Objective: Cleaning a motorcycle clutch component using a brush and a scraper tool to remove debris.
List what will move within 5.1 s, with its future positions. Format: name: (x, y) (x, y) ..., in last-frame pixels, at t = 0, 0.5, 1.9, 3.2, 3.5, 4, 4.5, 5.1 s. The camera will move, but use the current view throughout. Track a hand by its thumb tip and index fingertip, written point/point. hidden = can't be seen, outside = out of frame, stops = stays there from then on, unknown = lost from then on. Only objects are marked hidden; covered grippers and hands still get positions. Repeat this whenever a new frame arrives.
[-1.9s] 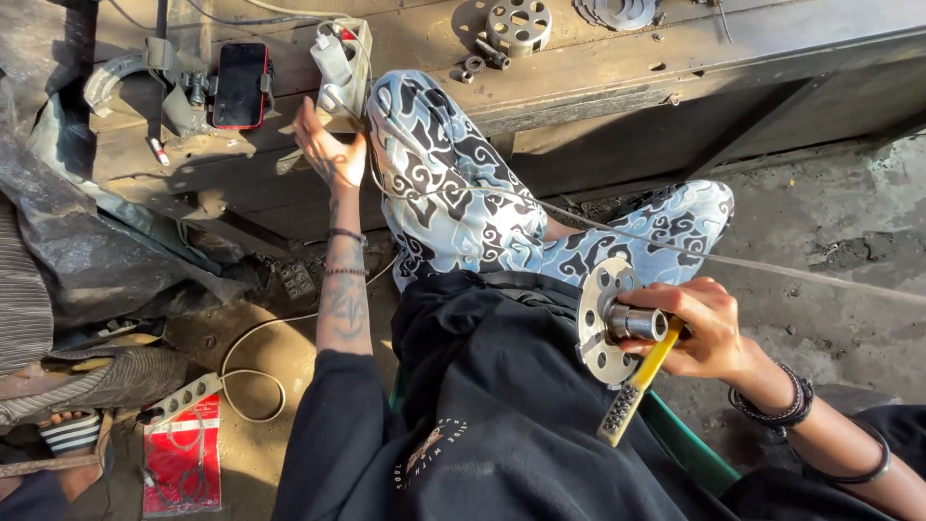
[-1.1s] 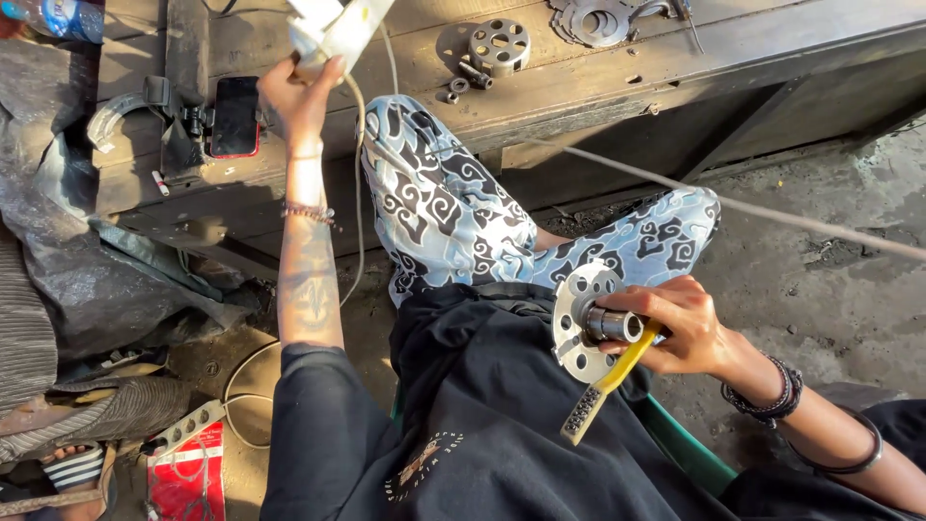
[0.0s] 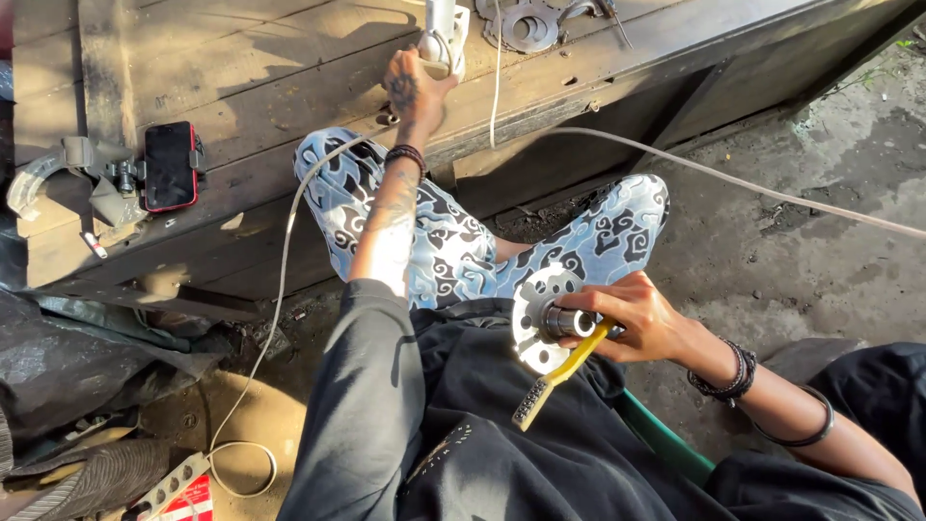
round perforated metal clutch plate with shaft: (553, 320) (543, 325) (523, 346) (535, 343) (539, 338) (538, 333) (543, 325) (535, 331)
yellow-handled wire brush: (564, 369) (553, 372) (533, 393) (561, 379) (566, 375) (564, 369) (568, 362) (558, 367)
white power strip with chargers: (444, 35) (472, 53) (495, 78) stops
long white extension cord: (284, 282) (287, 285) (302, 307) (350, 309) (336, 334) (140, 366) (215, 379) (234, 343)
left hand: (457, 76)/(419, 52) (488, 77)/(480, 66) (390, 172)/(390, 167) (366, 316)/(356, 296) (327, 327)/(334, 333) (148, 365)/(126, 362) (223, 392)/(235, 377) (238, 344)/(239, 333)
right hand: (567, 344)/(562, 308) (562, 345)/(552, 309) (551, 364)/(525, 327) (554, 353)/(539, 323) (560, 350)/(541, 318) (560, 341)/(538, 311) (568, 339)/(544, 305) (555, 339)/(536, 310)

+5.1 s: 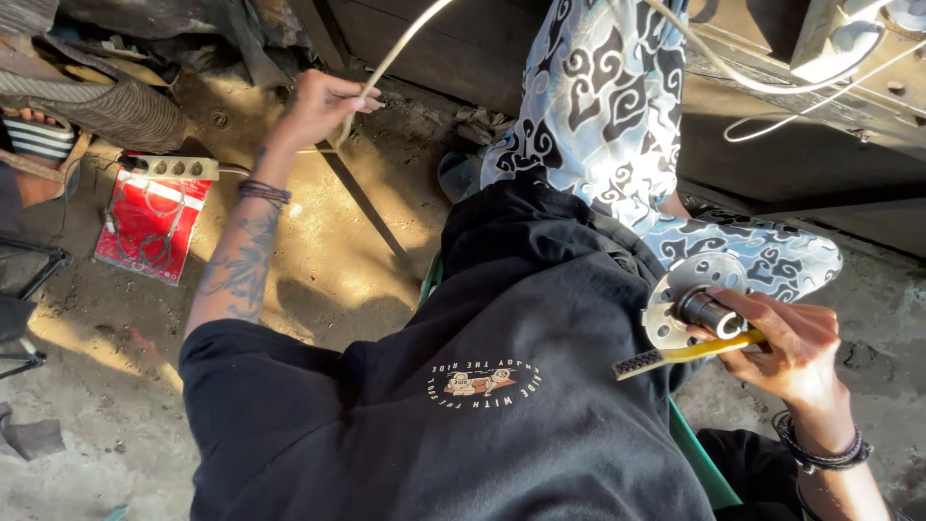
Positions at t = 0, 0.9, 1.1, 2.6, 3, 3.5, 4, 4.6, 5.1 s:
round perforated metal clutch plate with shaft: (694, 305) (733, 304) (797, 304) (848, 235) (867, 203) outside (879, 304) (871, 316) (852, 310)
yellow-handled wire brush: (692, 352) (700, 357) (764, 363) (837, 296) (920, 326) outside (903, 350) (868, 363) (847, 351)
white power strip with chargers: (836, 32) (836, 32) (836, 32) (836, 32) (836, 32) (836, 32) (863, 21) outside outside
long white extension cord: (362, 95) (586, 61) (529, 99) (529, 99) (529, 99) (529, 99) (529, 99) (527, 55) (526, 21)
left hand: (366, 100)/(374, 89) (614, 46)/(586, 93) (810, 75)/(895, 93) (741, 338)/outside (792, 308)/outside (888, 183)/(921, 76) (847, 47)/(807, 49) unknown
right hand: (705, 326)/(723, 290) (749, 345)/(767, 291) (810, 341)/(846, 294) (898, 332)/(888, 325) (912, 377)/(924, 293) outside (887, 335)/(924, 303) (868, 341)/(890, 310) (854, 330)/(875, 298)

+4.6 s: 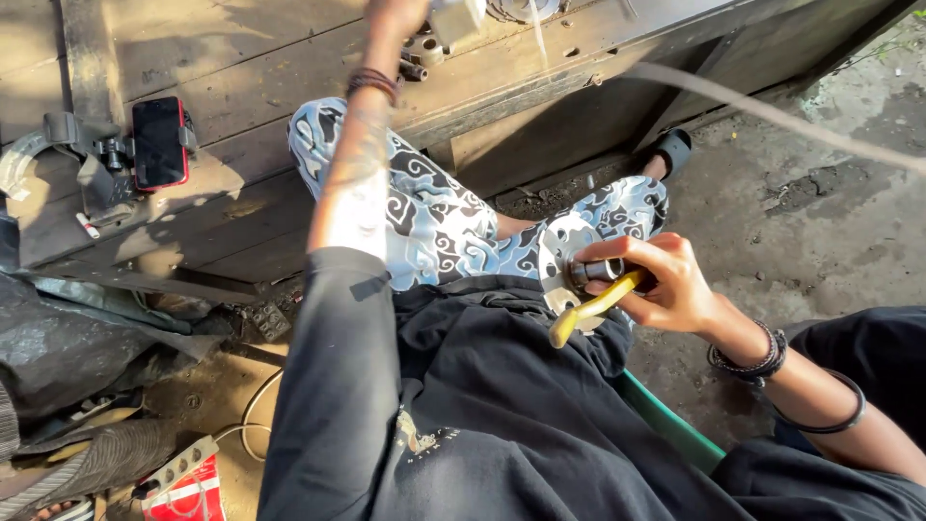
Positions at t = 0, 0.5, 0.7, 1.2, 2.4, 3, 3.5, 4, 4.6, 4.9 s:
round perforated metal clutch plate with shaft: (574, 271) (556, 277) (551, 284) (532, 285) (518, 263) (525, 276) (569, 268) (538, 291) (463, 288) (453, 280)
yellow-handled wire brush: (598, 304) (576, 307) (572, 312) (552, 309) (518, 343) (525, 345) (567, 326) (560, 336) (589, 308) (673, 292)
white power strip with chargers: (370, 40) (262, 34) (253, 83) (271, 124) (228, 132) stops
long white extension cord: (316, 212) (306, 186) (306, 206) (292, 252) (273, 276) stops
right hand: (589, 288)/(579, 259) (570, 289)/(561, 261) (565, 298)/(554, 270) (548, 298)/(536, 271) (534, 289)/(523, 268) (550, 298)/(527, 273) (616, 301)/(577, 261) (570, 314)/(560, 281) (654, 307)/(650, 285) (690, 286)/(691, 261)

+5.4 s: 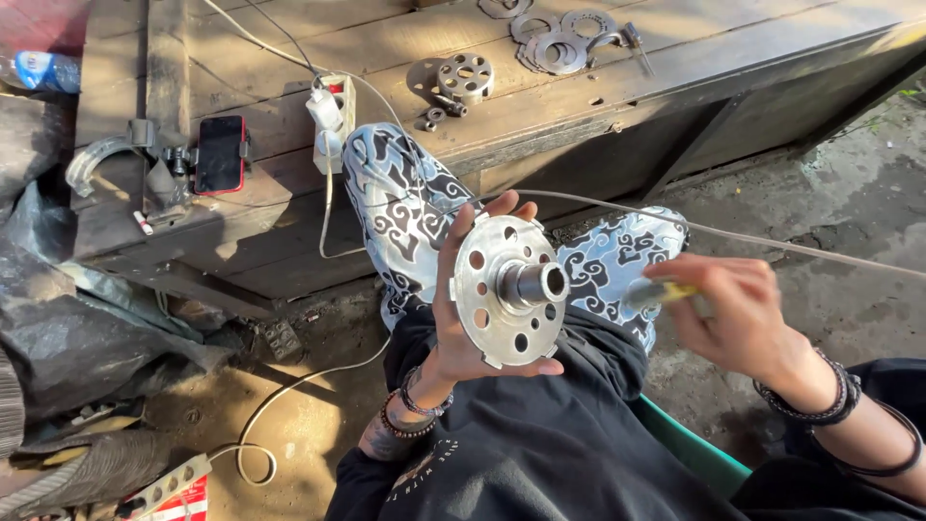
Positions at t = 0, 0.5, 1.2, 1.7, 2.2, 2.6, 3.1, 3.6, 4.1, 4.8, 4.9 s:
round perforated metal clutch plate with shaft: (511, 288) (513, 288) (510, 317) (527, 333) (534, 336) (537, 337) (535, 336) (536, 337) (504, 313) (494, 331) (500, 335)
yellow-handled wire brush: (666, 291) (587, 301) (829, 221) (605, 272) (605, 271) (585, 275) (590, 267) (590, 270) (610, 263) (563, 299) (577, 271)
left hand: (551, 369)/(477, 211) (553, 363)/(485, 222) (560, 404)/(484, 232) (565, 426)/(512, 252) (563, 427)/(520, 260) (562, 416)/(530, 272) (559, 414)/(521, 265) (558, 420)/(524, 270) (524, 386)/(487, 245) (502, 406)/(498, 259) (505, 408)/(498, 259)
right hand: (672, 291)/(662, 273) (628, 319)/(603, 292) (689, 253)/(667, 224) (630, 245)/(607, 198) (635, 230)/(609, 186) (608, 239)/(582, 199) (623, 238)/(595, 189) (606, 246)/(585, 203) (621, 284)/(620, 261) (619, 296)/(612, 300) (625, 286)/(620, 291)

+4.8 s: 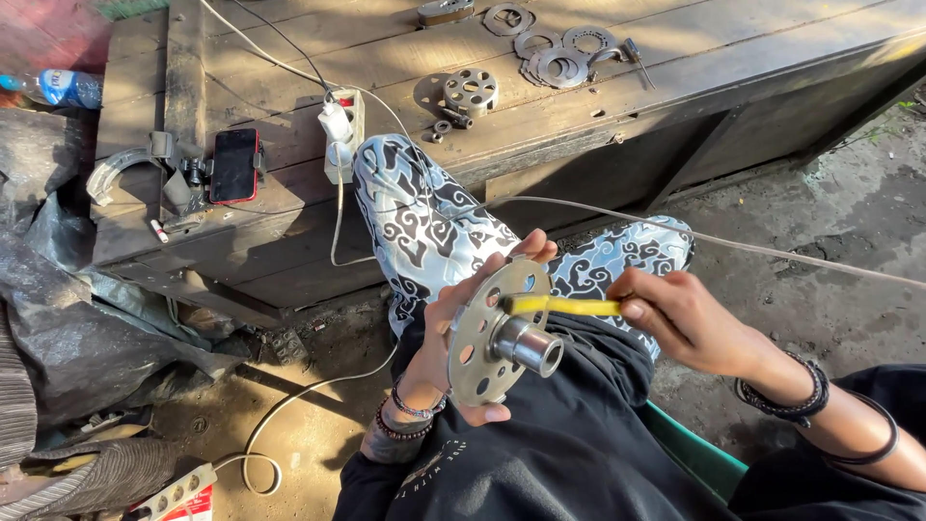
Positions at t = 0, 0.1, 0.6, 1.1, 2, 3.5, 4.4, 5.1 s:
round perforated metal clutch plate with shaft: (501, 333) (506, 336) (509, 341) (508, 332) (512, 344) (524, 342) (547, 343) (546, 349)
yellow-handled wire brush: (567, 305) (581, 277) (584, 280) (576, 300) (598, 281) (597, 293) (596, 309) (594, 305)
left hand: (508, 407)/(504, 262) (511, 409)/(504, 263) (500, 430)/(521, 261) (477, 427)/(524, 253) (484, 444)/(525, 264) (505, 425)/(557, 270) (518, 430)/(581, 289) (519, 441)/(585, 307)
right hand: (623, 302)/(615, 306) (628, 292)/(623, 298) (636, 296)/(630, 295) (634, 295)/(627, 290) (647, 295)/(639, 294) (649, 280)/(644, 273) (644, 277)/(642, 266) (638, 273)/(641, 260)

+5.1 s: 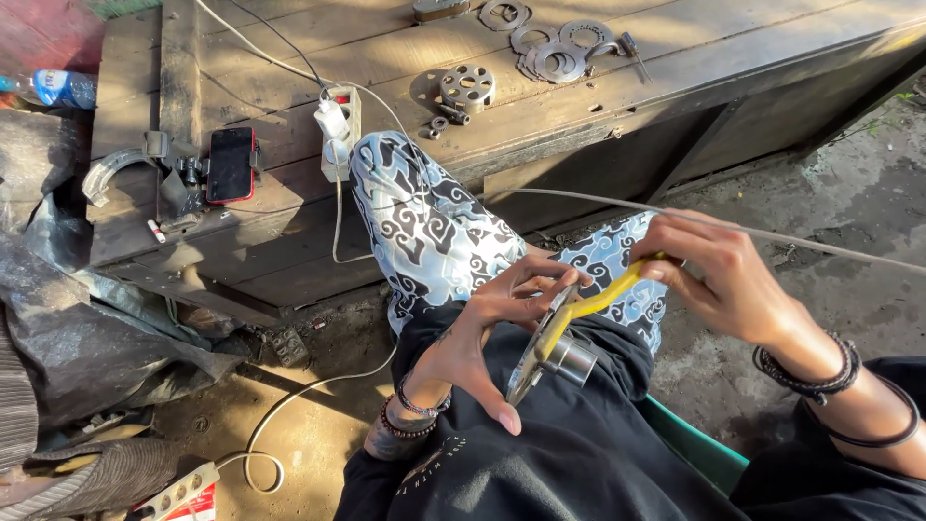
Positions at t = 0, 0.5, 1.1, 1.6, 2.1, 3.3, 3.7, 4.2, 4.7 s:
round perforated metal clutch plate with shaft: (544, 347) (536, 352) (520, 342) (534, 337) (534, 340) (531, 339) (519, 339) (514, 328) (518, 337)
yellow-handled wire brush: (593, 302) (603, 284) (593, 275) (598, 283) (587, 307) (591, 289) (583, 291) (577, 302) (586, 292)
left hand: (517, 440)/(583, 305) (504, 443)/(572, 330) (481, 432)/(554, 342) (493, 417)/(568, 274) (488, 423)/(574, 289) (490, 407)/(573, 315) (464, 402)/(570, 314) (453, 382)/(569, 280) (467, 391)/(571, 282)
right hand: (636, 271)/(640, 258) (647, 259)/(652, 246) (645, 262)/(648, 248) (631, 272)/(650, 260) (623, 301)/(642, 278) (628, 291)/(641, 270) (615, 289)/(634, 270) (614, 300)/(631, 284) (618, 292)/(637, 282)

